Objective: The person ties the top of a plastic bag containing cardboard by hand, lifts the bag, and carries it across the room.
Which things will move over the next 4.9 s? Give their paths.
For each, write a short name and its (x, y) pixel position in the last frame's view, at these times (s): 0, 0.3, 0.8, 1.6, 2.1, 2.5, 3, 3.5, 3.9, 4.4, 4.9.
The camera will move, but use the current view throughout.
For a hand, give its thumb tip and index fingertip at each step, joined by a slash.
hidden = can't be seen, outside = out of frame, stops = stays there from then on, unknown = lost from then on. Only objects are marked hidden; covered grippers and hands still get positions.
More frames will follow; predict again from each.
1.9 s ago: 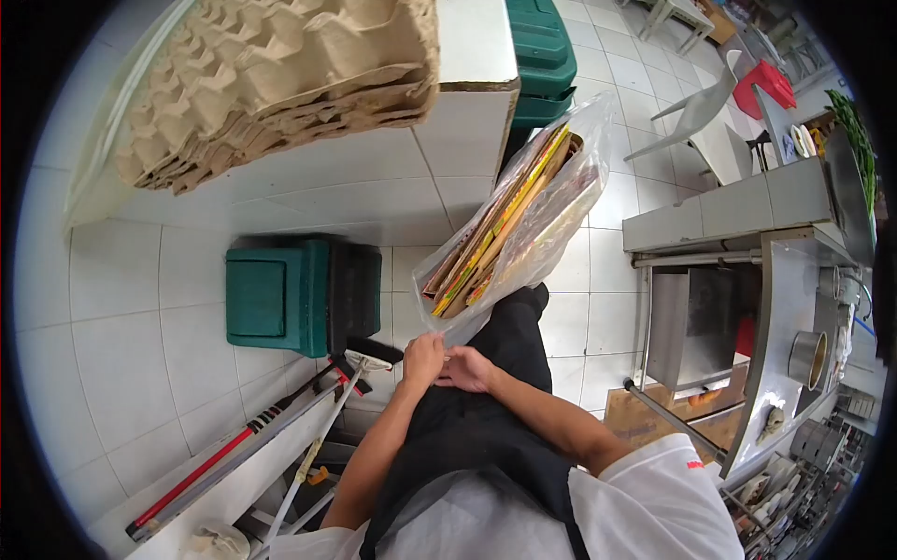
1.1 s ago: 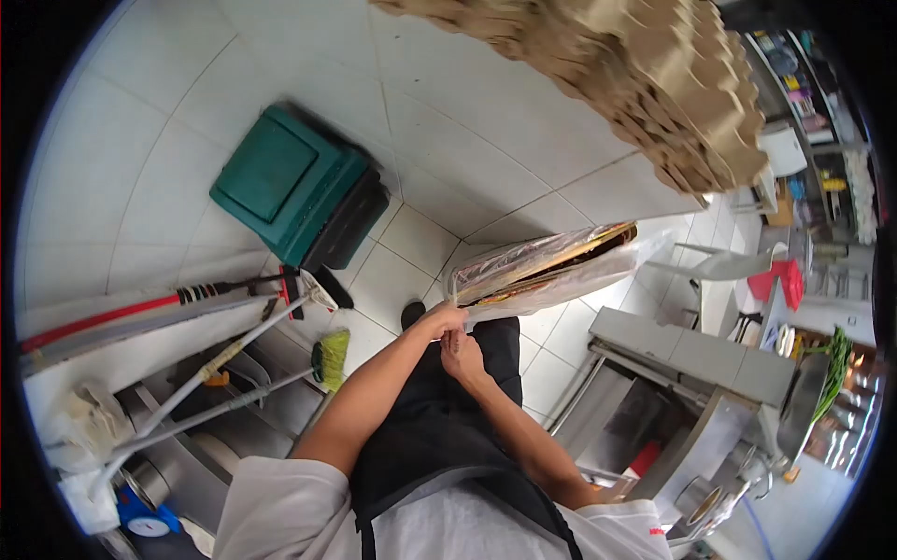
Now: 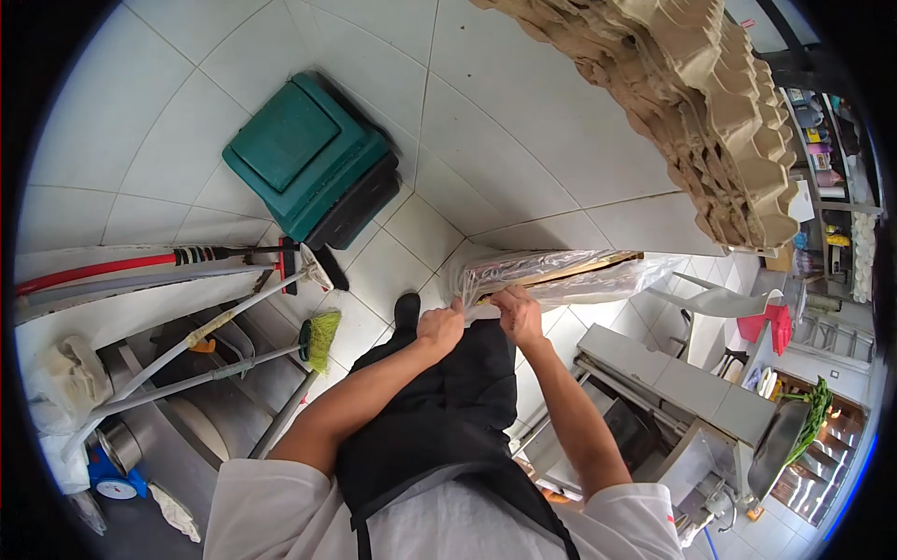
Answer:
clear plastic bag of flattened cardboard: (552, 277) (552, 276) (542, 277) (544, 277) (557, 276) (560, 276) (553, 279) (531, 274) (494, 296) (530, 278) (561, 282)
left hand: (463, 314)/(454, 308) (453, 318)/(449, 312) (455, 344)/(451, 343) (485, 292)/(480, 311) (475, 283)/(479, 295) (473, 294)/(466, 305) (468, 302)/(455, 302) (452, 303)/(455, 296) (455, 298)/(451, 294) (454, 303)/(456, 299) (455, 312)/(453, 310)
right hand: (501, 298)/(501, 296) (500, 297)/(503, 300) (457, 314)/(461, 321) (459, 319)/(457, 334) (476, 319)/(465, 335) (471, 325)/(462, 341) (444, 304)/(439, 315) (444, 268)/(447, 259) (458, 284)/(457, 283) (468, 292)/(471, 293) (478, 291)/(479, 289)

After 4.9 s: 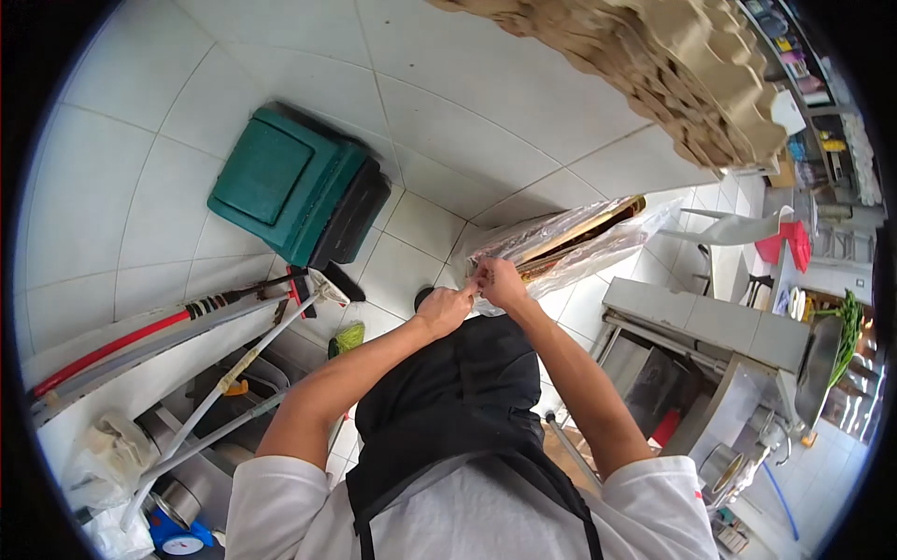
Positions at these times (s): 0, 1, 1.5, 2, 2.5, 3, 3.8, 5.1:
clear plastic bag of flattened cardboard: (563, 246) (571, 242) (577, 242) (585, 238) (581, 240) (577, 241) (560, 250) (570, 243)
left hand: (465, 299)/(463, 298) (476, 308)/(478, 305) (471, 307)/(472, 301) (478, 295)/(483, 286) (476, 296)/(475, 289) (474, 302)/(467, 302) (471, 297)/(469, 308) (467, 321)/(463, 320)
right hand: (482, 274)/(483, 271) (481, 289)/(481, 288) (493, 286)/(494, 284) (492, 279)/(493, 279) (490, 282)/(491, 278) (479, 250)/(487, 254) (494, 313)/(493, 310) (473, 295)/(480, 310)

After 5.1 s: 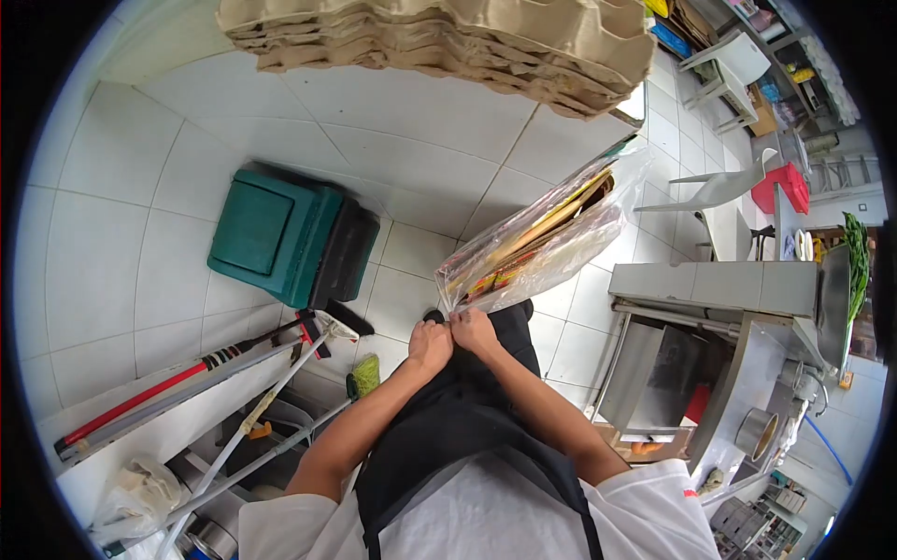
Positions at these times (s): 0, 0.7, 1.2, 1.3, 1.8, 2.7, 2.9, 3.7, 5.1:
left hand: (449, 332)/(447, 331) (492, 317)/(479, 330) (466, 315)/(460, 317) (470, 313)/(464, 313) (482, 305)/(478, 345) (466, 305)/(458, 308) (456, 312)/(451, 312) (451, 317)/(455, 313) (459, 313)/(458, 315)
right hand: (450, 306)/(462, 320) (468, 332)/(467, 330) (465, 340)/(465, 338) (466, 335)/(466, 337) (472, 345)/(473, 350) (452, 319)/(449, 321) (444, 310)/(441, 310) (442, 304)/(441, 300) (468, 308)/(472, 308)

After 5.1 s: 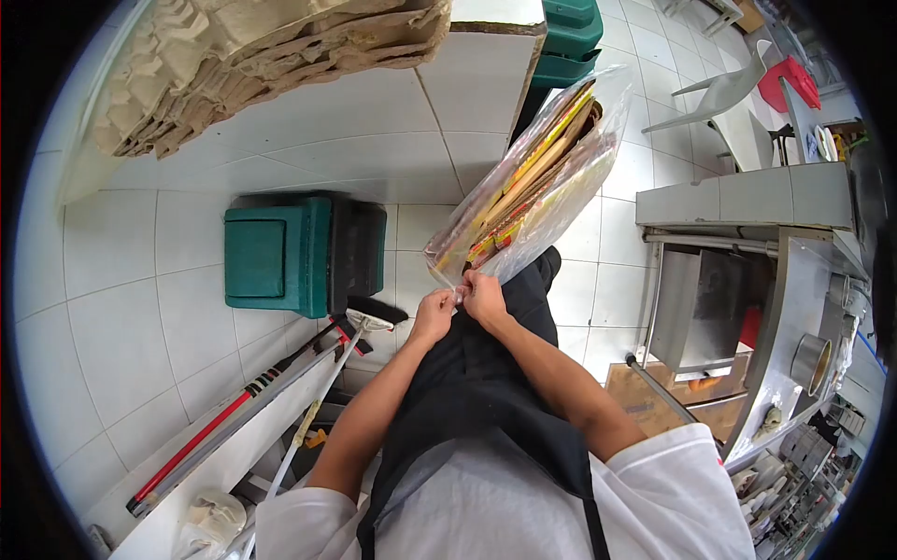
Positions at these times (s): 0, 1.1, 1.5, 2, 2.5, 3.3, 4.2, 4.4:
clear plastic bag of flattened cardboard: (527, 182) (515, 193) (523, 192) (513, 200) (490, 217) (475, 238) (459, 233) (453, 236)
left hand: (457, 292)/(458, 294) (448, 295)/(445, 293) (451, 295)/(450, 306) (465, 270)/(466, 273) (449, 261)/(457, 266) (452, 304)/(470, 303) (423, 246)/(445, 247) (422, 245)/(439, 254)
right hand: (466, 284)/(470, 283) (465, 281)/(474, 288) (458, 291)/(461, 303) (460, 301)/(466, 315) (476, 270)/(480, 283) (442, 274)/(453, 283) (449, 272)/(456, 265) (442, 275)/(450, 275)

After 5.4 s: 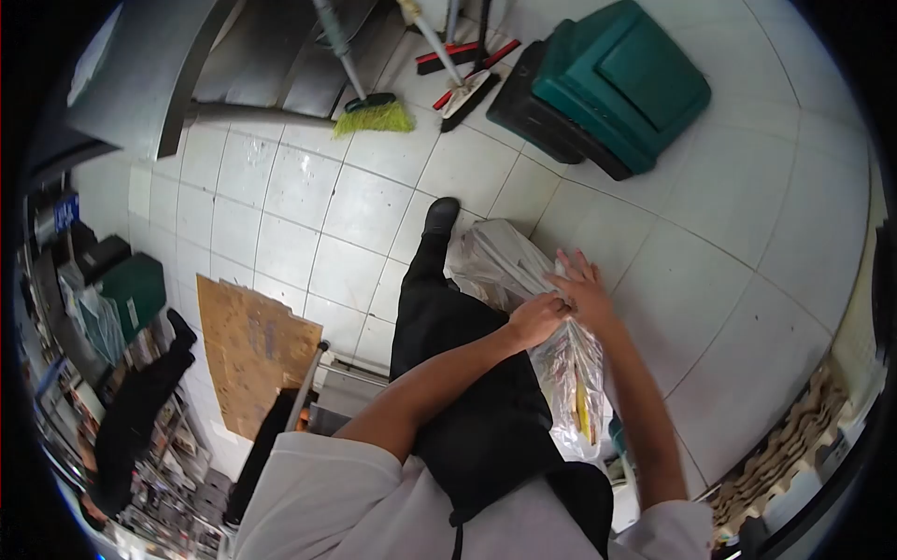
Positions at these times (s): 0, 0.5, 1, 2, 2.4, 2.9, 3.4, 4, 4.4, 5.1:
clear plastic bag of flattened cardboard: (558, 342) (561, 347) (597, 361) (591, 376) stops
right hand: (576, 285)/(570, 270) (570, 314)/(571, 318) (580, 308)/(576, 317) (564, 322)/(555, 321) (568, 321)/(562, 314) (561, 310)/(560, 306) (563, 306)/(562, 303) (561, 305)/(559, 302) (561, 306)/(560, 302) (563, 309)/(563, 309)

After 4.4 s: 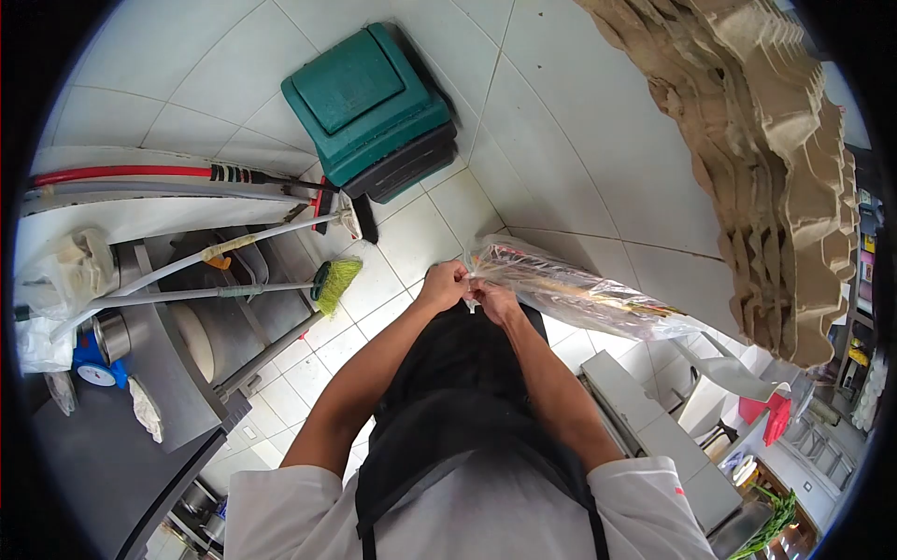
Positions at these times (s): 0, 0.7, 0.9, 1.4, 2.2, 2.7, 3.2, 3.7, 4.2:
clear plastic bag of flattened cardboard: (572, 291) (570, 290) (564, 290) (558, 289) (559, 288) (561, 289) (519, 296) (537, 302) (565, 297)
left hand: (467, 276)/(464, 274) (470, 270)/(472, 270) (470, 273)/(470, 274) (464, 272)/(465, 270) (472, 273)/(470, 271) (465, 280)/(463, 274) (460, 284)/(458, 276) (452, 285)/(461, 274) (451, 283)/(462, 280)
right hand: (474, 276)/(470, 275) (475, 277)/(474, 278) (477, 276)/(476, 280) (473, 272)/(471, 276) (480, 271)/(481, 269) (469, 250)/(465, 244) (472, 264)/(468, 258) (465, 257)/(465, 254) (488, 277)/(491, 283)

